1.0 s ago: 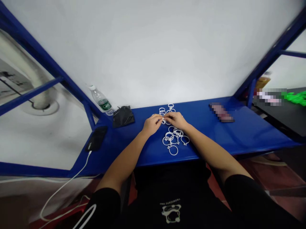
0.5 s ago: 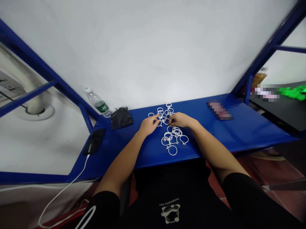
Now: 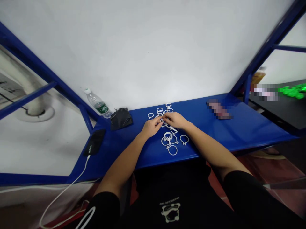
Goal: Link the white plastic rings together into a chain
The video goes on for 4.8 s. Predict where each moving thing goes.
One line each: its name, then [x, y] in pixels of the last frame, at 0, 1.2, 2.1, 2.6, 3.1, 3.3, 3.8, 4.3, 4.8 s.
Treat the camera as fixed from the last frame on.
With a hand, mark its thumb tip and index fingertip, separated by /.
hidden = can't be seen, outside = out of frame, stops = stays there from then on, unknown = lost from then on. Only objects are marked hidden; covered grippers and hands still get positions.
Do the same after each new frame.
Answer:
white plastic ring: [162, 121] [161, 119] [151, 116] [159, 118] stops
left hand: [161, 123]/[163, 117] [161, 121]/[161, 115] [148, 113]/[149, 111] [156, 118]/[158, 116] [157, 118]/[159, 117] [157, 117]/[158, 115] [156, 117]/[158, 115] [162, 122]/[161, 115] [161, 121]/[160, 115]
right hand: [164, 119]/[163, 120] [164, 118]/[163, 118] [166, 118]/[167, 119] [167, 116]/[167, 117] [167, 115]/[168, 115] [165, 117]/[166, 115] [159, 124]/[157, 121] [163, 119]/[158, 117] [165, 114]/[162, 113]

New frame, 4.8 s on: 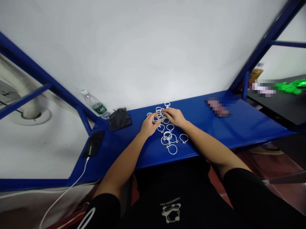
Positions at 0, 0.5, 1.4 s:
left hand: [160, 120]/[159, 114] [160, 121]/[161, 121] [160, 120]/[160, 117]
right hand: [164, 113]/[160, 112] [163, 116]/[162, 114] [160, 120]/[159, 120]

